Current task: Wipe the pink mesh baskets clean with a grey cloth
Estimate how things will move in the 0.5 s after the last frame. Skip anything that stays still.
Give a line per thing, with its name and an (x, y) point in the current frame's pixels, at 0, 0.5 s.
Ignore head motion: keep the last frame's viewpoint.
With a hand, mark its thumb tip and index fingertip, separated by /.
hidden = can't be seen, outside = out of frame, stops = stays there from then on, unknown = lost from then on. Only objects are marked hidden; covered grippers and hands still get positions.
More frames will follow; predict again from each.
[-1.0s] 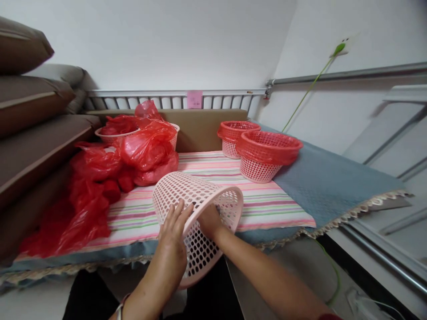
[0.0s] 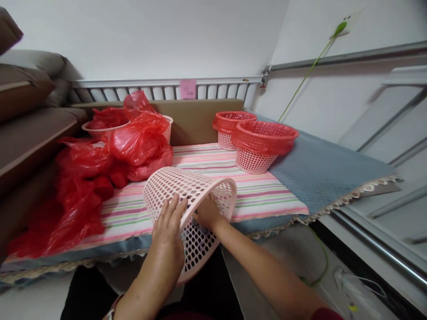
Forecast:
right hand: (193, 211)/(189, 195) (203, 223)/(202, 211)

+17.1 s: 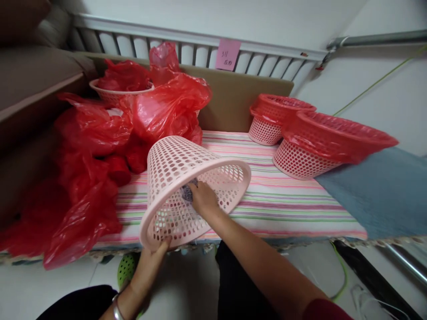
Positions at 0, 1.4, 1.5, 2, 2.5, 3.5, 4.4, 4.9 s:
pink mesh basket: (187, 188) hidden hidden (196, 190) (192, 191) (186, 192) (191, 191) (193, 190)
grey cloth: (188, 191) (168, 212) (167, 213) (195, 184) (174, 210) (175, 212) (162, 207) (167, 204)
right hand: (195, 197)/(189, 188) (169, 201)/(168, 191) (169, 205)/(167, 193) (200, 191)/(197, 179) (176, 203)/(172, 192) (178, 205)/(174, 192) (167, 208)/(165, 197) unknown

